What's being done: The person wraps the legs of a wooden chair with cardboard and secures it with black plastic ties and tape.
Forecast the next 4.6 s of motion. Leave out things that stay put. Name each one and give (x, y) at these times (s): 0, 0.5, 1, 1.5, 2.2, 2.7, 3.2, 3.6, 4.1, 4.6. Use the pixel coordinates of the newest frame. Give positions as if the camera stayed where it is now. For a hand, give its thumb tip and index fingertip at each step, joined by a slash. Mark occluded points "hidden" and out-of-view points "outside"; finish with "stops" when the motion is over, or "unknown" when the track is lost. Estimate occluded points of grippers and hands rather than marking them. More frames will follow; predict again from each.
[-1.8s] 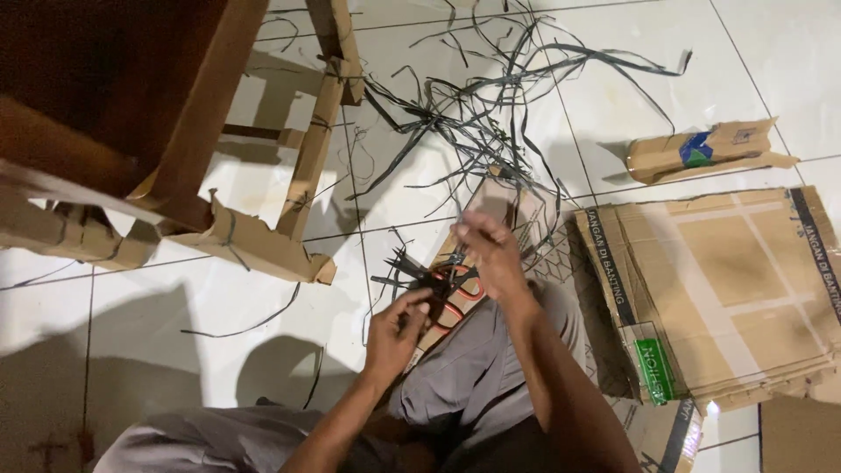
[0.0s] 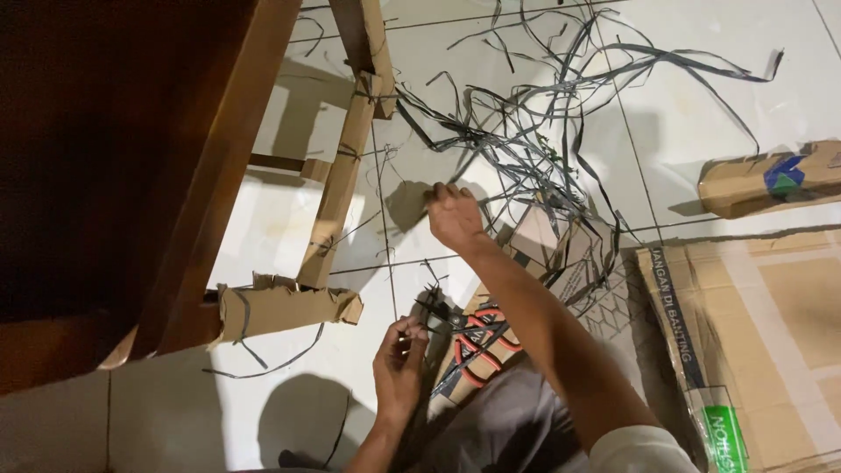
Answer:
black plastic tie strip: (456, 177) (454, 172) (395, 327) (389, 338) (349, 387) (371, 374) (372, 397) (402, 326) (307, 326) (313, 316)
left hand: (422, 333)/(421, 323) (421, 329)/(421, 321) (360, 339)/(381, 339) (210, 445)/(220, 454) (306, 397)/(315, 396) (315, 382)/(323, 373) (347, 379)/(348, 374) (302, 361)/(255, 340) (306, 308)/(255, 280) (311, 300)/(296, 282)
right hand: (435, 203)/(428, 199) (451, 180)/(447, 173) (414, 343)/(407, 340) (594, 237)/(585, 231) (487, 305)/(496, 276) (429, 372)/(424, 372) (416, 381)/(404, 357) (410, 329)/(405, 334) (278, 338)/(294, 290) (256, 337)/(276, 318)

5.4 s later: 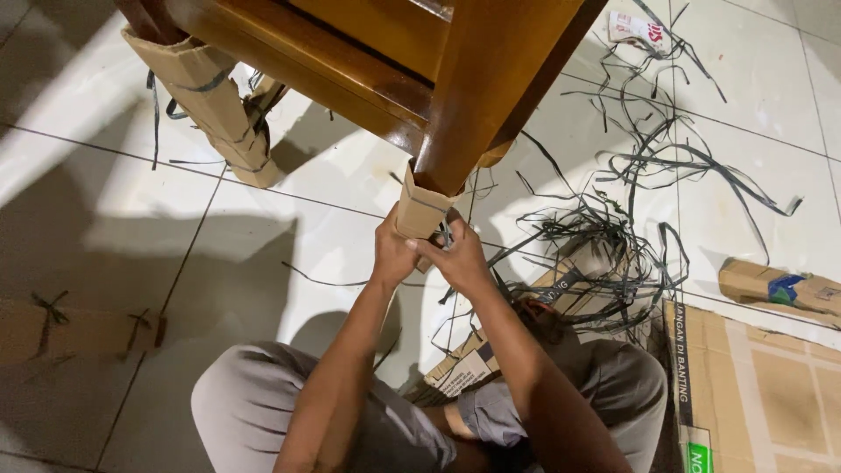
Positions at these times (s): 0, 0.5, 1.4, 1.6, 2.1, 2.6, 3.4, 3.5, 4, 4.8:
black plastic tie strip: (443, 234) (432, 233) (420, 245) (416, 250) (421, 256) (413, 264) (415, 255) (415, 257) (417, 264) (419, 253)
left hand: (433, 240)/(421, 216) (409, 246)/(411, 203) (391, 238)/(396, 244) (394, 243)/(399, 247) (413, 256)/(417, 260) (415, 262)/(417, 265) (416, 274)/(423, 268) (414, 271)/(421, 266) (415, 257)/(417, 260) (419, 258)/(416, 259)
right hand: (416, 247)/(436, 219) (418, 242)/(425, 240) (417, 241)/(442, 231) (416, 240)/(428, 236) (429, 275)/(425, 252) (420, 308)/(411, 291) (420, 256)/(416, 250) (423, 256)/(419, 250) (429, 277)/(424, 274) (423, 252)/(429, 247)

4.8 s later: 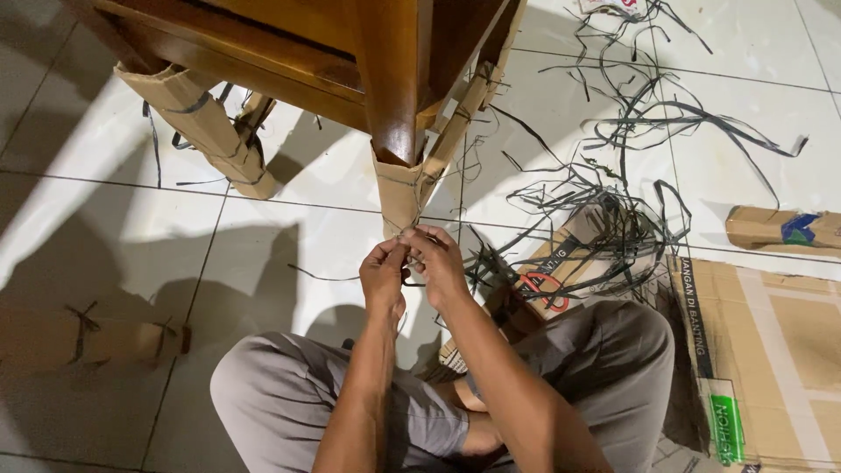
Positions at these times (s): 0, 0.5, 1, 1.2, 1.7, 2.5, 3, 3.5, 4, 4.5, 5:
black plastic tie strip: (405, 236) (408, 237) (408, 239) (408, 237) (416, 217) (401, 229) (408, 232) (405, 239) (404, 237) (403, 234) (410, 238)
left hand: (406, 241)/(404, 243) (408, 245)/(404, 240) (408, 243)/(409, 240) (403, 241)/(410, 246) (369, 217)/(375, 233) (392, 225)/(393, 228) (400, 230)/(402, 246) (379, 225)/(396, 253) (361, 196)/(372, 222) (392, 240)/(397, 268) (407, 253)/(409, 276)
right hand: (406, 233)/(413, 229) (412, 228)/(419, 224) (415, 227)/(413, 231) (429, 222)/(426, 225) (486, 211)/(483, 209) (405, 226)/(414, 225) (428, 231)/(426, 235) (435, 224)/(430, 231) (434, 219)/(435, 228) (419, 232)/(421, 238) (426, 232)/(429, 236)

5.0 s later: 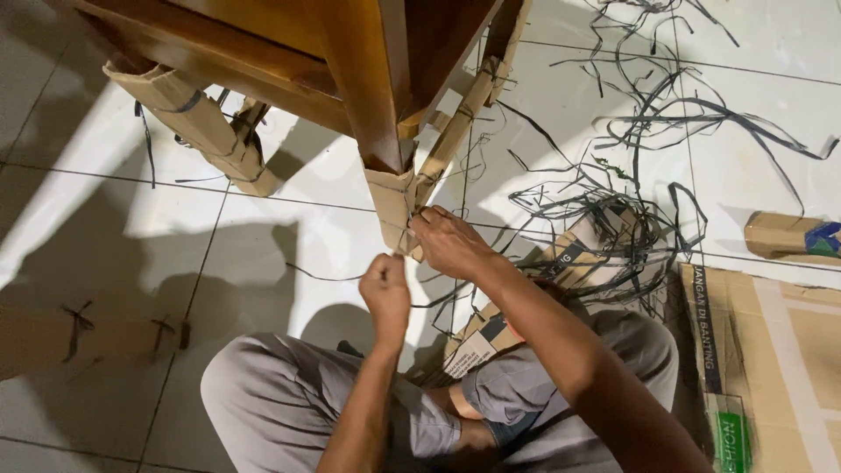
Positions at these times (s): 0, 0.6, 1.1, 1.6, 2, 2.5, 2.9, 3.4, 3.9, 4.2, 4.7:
black plastic tie strip: (403, 238) (397, 235) (401, 241) (401, 242) (402, 247) (400, 237) (397, 239) (401, 232) stops
left hand: (399, 254)/(401, 278) (375, 224)/(370, 249) (371, 238)/(381, 251) (364, 244)/(383, 243) (407, 239)/(408, 244) (398, 250)/(405, 246) (392, 251)/(396, 251) (395, 233)/(402, 238) (399, 232)/(403, 235) (399, 235)/(400, 237) (393, 234)/(395, 237)
right hand: (420, 232)/(423, 236) (416, 240)/(418, 242) (416, 242)/(416, 247) (417, 246)/(415, 250) (417, 247)/(415, 248) (407, 238)/(408, 235) (410, 239)/(395, 234) (404, 239)/(398, 236) (403, 236)/(403, 230) (403, 236)/(398, 238) (401, 238)/(403, 240)

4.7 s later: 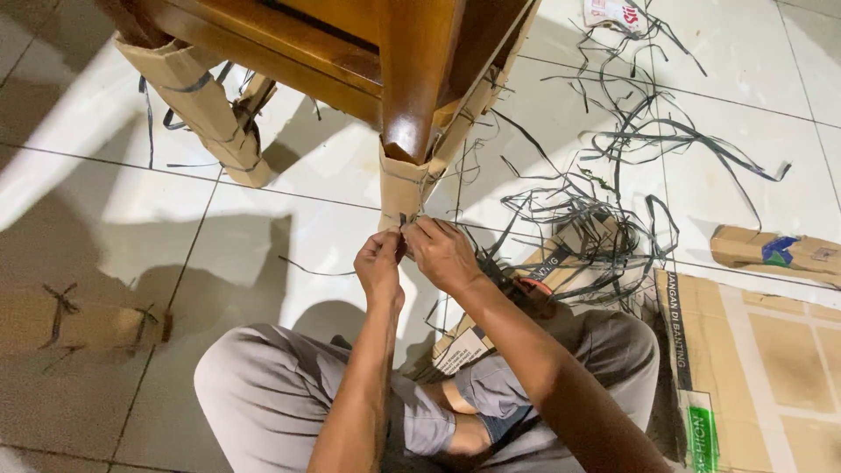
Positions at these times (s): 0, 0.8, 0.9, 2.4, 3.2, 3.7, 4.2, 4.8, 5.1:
black plastic tie strip: (402, 225) (404, 225) (404, 224) (412, 244) (416, 245) (414, 255) (422, 272) (431, 260) (431, 268)
left hand: (397, 232)/(398, 235) (396, 231)/(401, 229) (396, 231)/(401, 230) (390, 223)/(395, 227) (411, 232)/(411, 231) (410, 230)/(409, 229) (410, 237)/(413, 238) (441, 271)/(453, 274) (458, 276)/(470, 284)
right hand: (409, 234)/(410, 237) (414, 236)/(411, 233) (416, 237)/(415, 234) (429, 254)/(423, 252) (429, 262)/(422, 261) (426, 278)/(418, 277) (442, 299)/(434, 304) (516, 294)/(527, 287) (512, 307)/(530, 281)

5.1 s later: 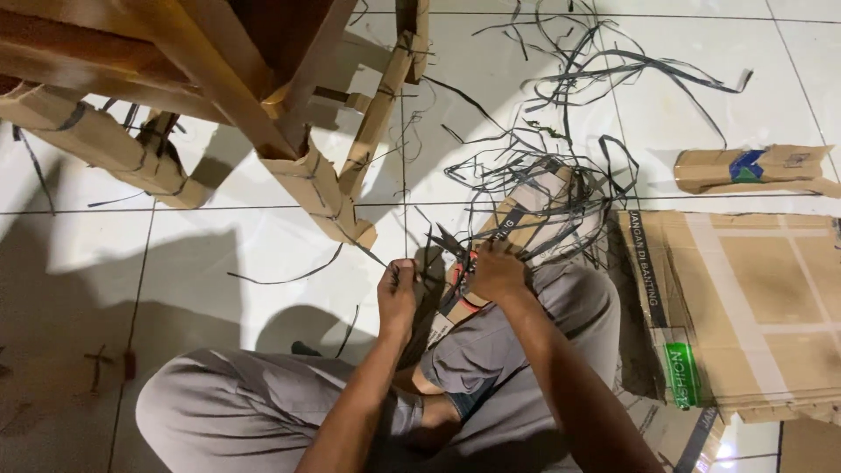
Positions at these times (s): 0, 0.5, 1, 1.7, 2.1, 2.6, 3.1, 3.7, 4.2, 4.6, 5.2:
red-handled scissors: (464, 263) (471, 248) (495, 237) (437, 278) (395, 274) (374, 264) (375, 262) (384, 272) (472, 237) stops
black plastic tie strip: (374, 258) (391, 260) (383, 260) (347, 245) (335, 246) (336, 241) (336, 240) (335, 239) (335, 220) stops
left hand: (403, 261)/(417, 265) (434, 273)/(437, 273) (422, 272)/(423, 276) (360, 265)/(355, 260) (335, 271)/(339, 268) (331, 275)/(330, 252) (331, 277)/(331, 255) (327, 284)/(326, 262) (385, 269)/(380, 258) (386, 269)/(382, 263) (355, 255)/(335, 248)
right hand: (470, 279)/(486, 249) (466, 261)/(488, 251) (494, 237)/(490, 232) (426, 279)/(432, 263) (389, 295)/(398, 274) (361, 276)/(374, 263) (365, 276)/(374, 260) (382, 288)/(387, 272) (470, 254)/(485, 234) (489, 224)/(484, 216) (455, 262)/(436, 255)

